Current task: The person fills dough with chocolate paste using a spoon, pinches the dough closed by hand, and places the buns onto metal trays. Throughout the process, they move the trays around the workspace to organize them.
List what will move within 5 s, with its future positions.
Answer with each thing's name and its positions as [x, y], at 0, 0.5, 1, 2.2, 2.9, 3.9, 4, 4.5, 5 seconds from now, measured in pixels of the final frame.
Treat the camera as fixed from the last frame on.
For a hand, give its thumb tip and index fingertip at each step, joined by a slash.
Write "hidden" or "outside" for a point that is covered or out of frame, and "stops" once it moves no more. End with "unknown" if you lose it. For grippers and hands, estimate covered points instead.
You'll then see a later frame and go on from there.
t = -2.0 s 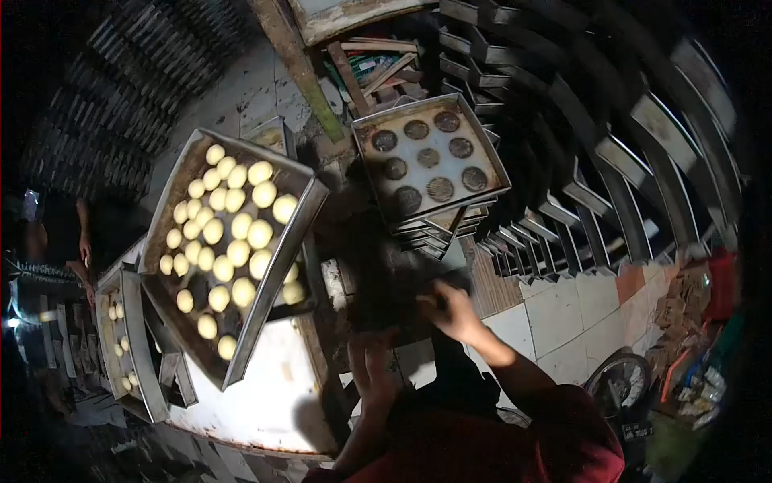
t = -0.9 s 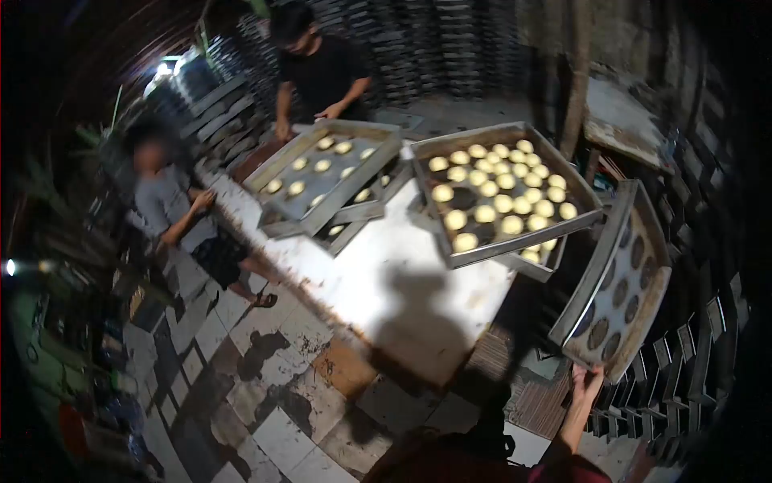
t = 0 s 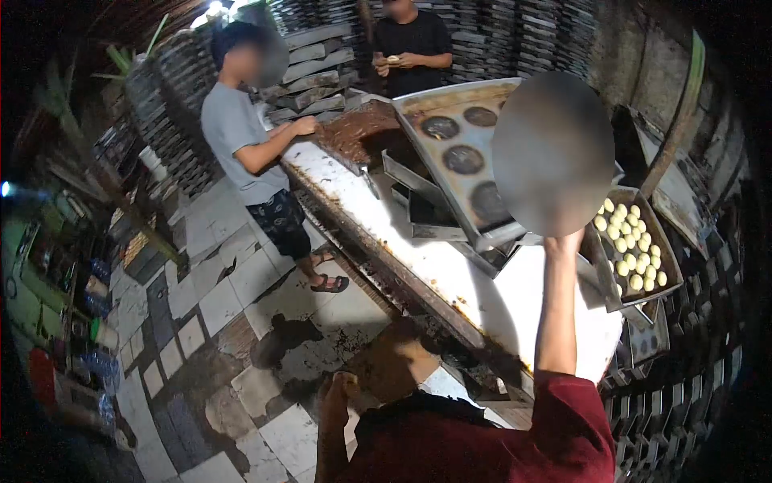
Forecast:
pale dough ball: [350, 384] [312, 321] [343, 259] [325, 183] [319, 169] [305, 164] [303, 170] [300, 227] [342, 305]
left hand: [347, 378]/[356, 378] [310, 312]/[321, 316] [343, 256]/[350, 253] [324, 181]/[329, 181] [313, 166]/[321, 169] [293, 164]/[310, 158] [295, 169]/[311, 162] [303, 227]/[313, 222] [346, 295]/[355, 289]
right hand: [572, 195]/[562, 197] [430, 184]/[457, 171] [387, 200]/[401, 181] [349, 160]/[352, 150] [352, 151]/[355, 154] [364, 178]/[367, 168] [352, 174]/[356, 169] [307, 220]/[310, 218] [349, 304]/[352, 301]

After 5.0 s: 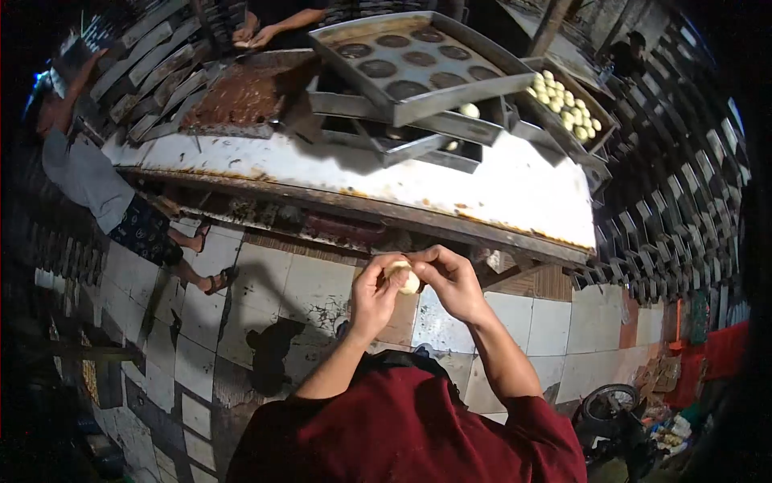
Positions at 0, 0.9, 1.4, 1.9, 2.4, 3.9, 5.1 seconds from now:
pale dough ball: [403, 278] [370, 263] [418, 251] [473, 237] [443, 220] hidden [410, 83]
left hand: [398, 264]/[399, 251] [361, 254]/[360, 231] [405, 239]/[413, 212] [495, 220]/[499, 211] [461, 197]/[463, 183] [325, 136]/[373, 136] [402, 167]/[416, 157]
right hand: [414, 271]/[412, 265] [374, 286]/[386, 266] [421, 253]/[432, 248] [493, 227]/[497, 217] [461, 200]/[465, 196] [395, 66]/[398, 62] [558, 91]/[567, 84]

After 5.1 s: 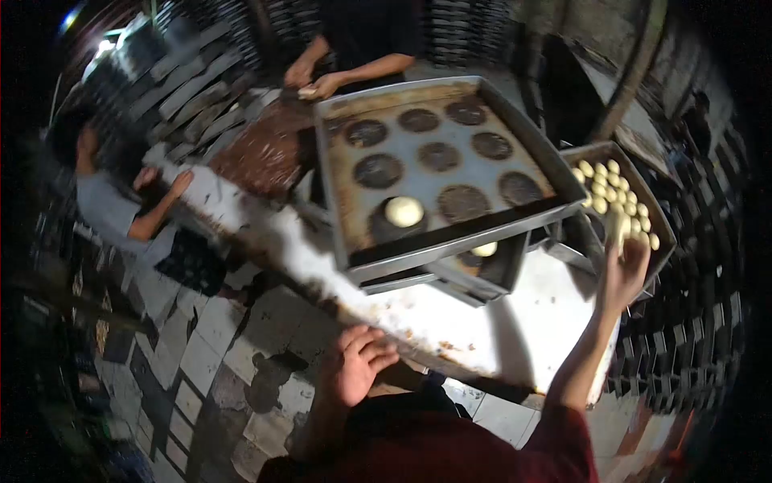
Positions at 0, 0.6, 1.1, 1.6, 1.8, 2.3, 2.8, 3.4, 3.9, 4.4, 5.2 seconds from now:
metal spoon: [296, 210] [296, 210] [243, 211] [251, 184] [254, 174] [281, 200] [295, 216] stops
pale dough ball: [618, 225] [247, 344] [265, 262] [253, 222] [245, 213] [221, 193] [242, 281] [285, 368] [441, 433] [395, 435] [350, 379]
left hand: [336, 351]/[370, 329] [215, 340]/[229, 328] [256, 260]/[256, 250] [232, 218]/[243, 212] [224, 202]/[237, 200] [194, 193]/[207, 182] [225, 275]/[232, 259] [266, 365]/[269, 353] [440, 450]/[445, 437] [386, 451]/[392, 444] [331, 398]/[328, 379]
right hand: [608, 243]/[624, 233] [239, 277]/[243, 272] [252, 218]/[245, 203] [261, 179]/[264, 177] [247, 170]/[252, 169] [281, 214]/[270, 190] [220, 255]/[222, 261] [273, 399]/[269, 386] [446, 467]/[455, 462] [395, 475]/[403, 473] [344, 408]/[348, 402]

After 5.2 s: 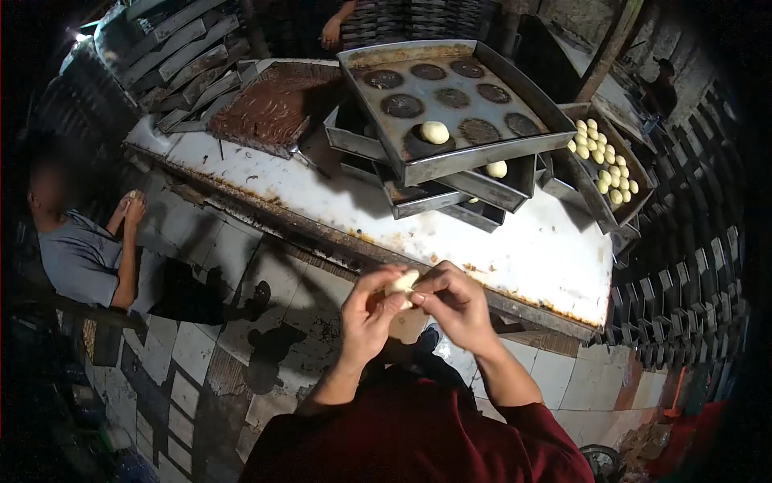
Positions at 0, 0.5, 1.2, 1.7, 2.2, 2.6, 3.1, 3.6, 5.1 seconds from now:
pale dough ball: [404, 285] [482, 245] [406, 169] [519, 95] [485, 128] stops
pale dough ball: hidden hidden hidden hidden hidden [590, 190] [541, 188] [269, 261] [238, 136]
left hand: [401, 293]/[396, 272] [491, 232]/[493, 214] [384, 130]/[404, 128] [367, 173]/[418, 134] [504, 239]/[536, 219] [539, 228]/[544, 229] [386, 269]/[417, 257] [255, 259]/[270, 253] [223, 141]/[231, 132]
right hand: [415, 303]/[419, 294] [502, 228]/[501, 222] [400, 186]/[409, 152] [500, 87]/[507, 78] [480, 99]/[487, 107] [594, 175]/[589, 171] [533, 207]/[541, 193] [259, 220]/[262, 217] [304, 166]/[295, 145]

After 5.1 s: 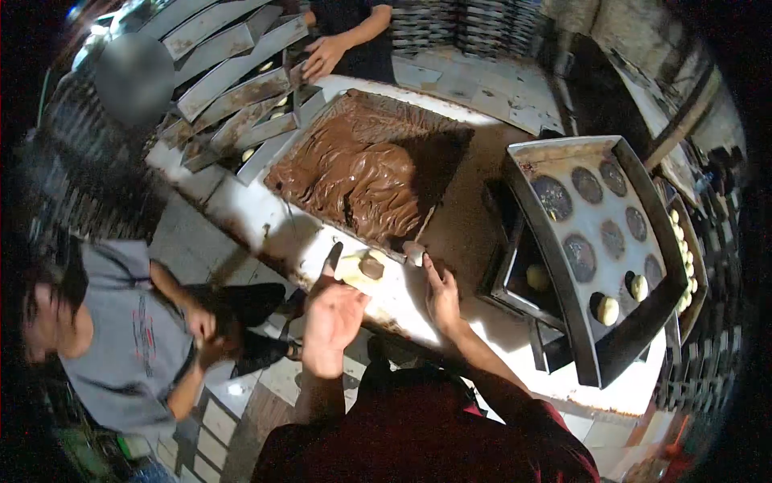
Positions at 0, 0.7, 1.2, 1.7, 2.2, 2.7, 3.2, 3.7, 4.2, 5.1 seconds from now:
pale dough ball: [364, 269] [441, 443] outside [625, 470] outside outside [615, 449] [701, 296] [653, 274] [656, 276]
left hand: [343, 283]/[349, 257] [438, 443]/[443, 426] outside [624, 473]/[628, 467] outside outside [619, 451]/[620, 443] [657, 427]/[660, 391] [653, 393]/[657, 375] [603, 435]/[610, 421]
right hand: [433, 285]/[426, 259] [451, 452]/[456, 443] outside [623, 474]/[628, 472] outside outside [620, 448]/[629, 442] [695, 304]/[700, 295] [661, 267]/[659, 264] [625, 438]/[627, 435]

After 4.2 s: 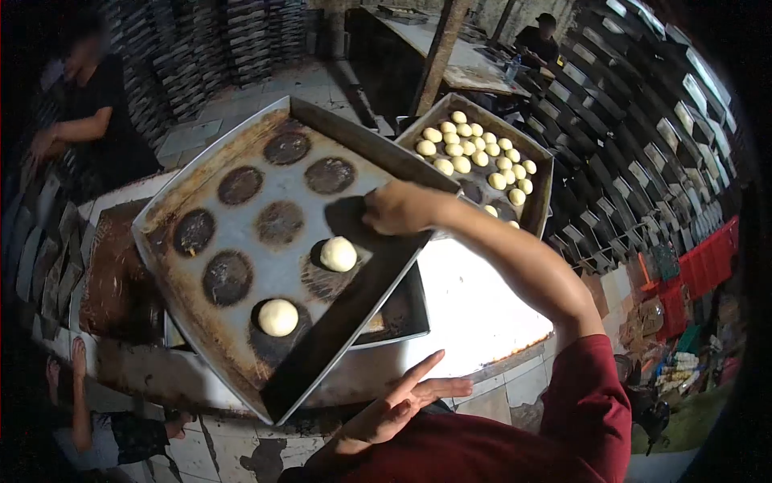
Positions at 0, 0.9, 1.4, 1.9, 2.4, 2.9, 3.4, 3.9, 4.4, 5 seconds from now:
metal spoon: [182, 342] [182, 342] [182, 342] [182, 342] [165, 348] [147, 353] [184, 342] stops
pale dough ball: hidden hidden outside [212, 448] [140, 397] [118, 366] [173, 428] outside outside [476, 440]
left hand: [405, 402]/[440, 350] [421, 440]/[434, 414] outside [219, 449]/[217, 442] [132, 402]/[136, 388] [110, 371]/[112, 362] [168, 437]/[159, 416] outside outside [487, 440]/[488, 436]
right hand: [370, 205]/[380, 199] [481, 422]/[477, 420] outside [162, 367]/[159, 359] [123, 328]/[125, 324] [157, 369]/[143, 359] [158, 403]/[167, 415] outside outside [476, 431]/[478, 426]

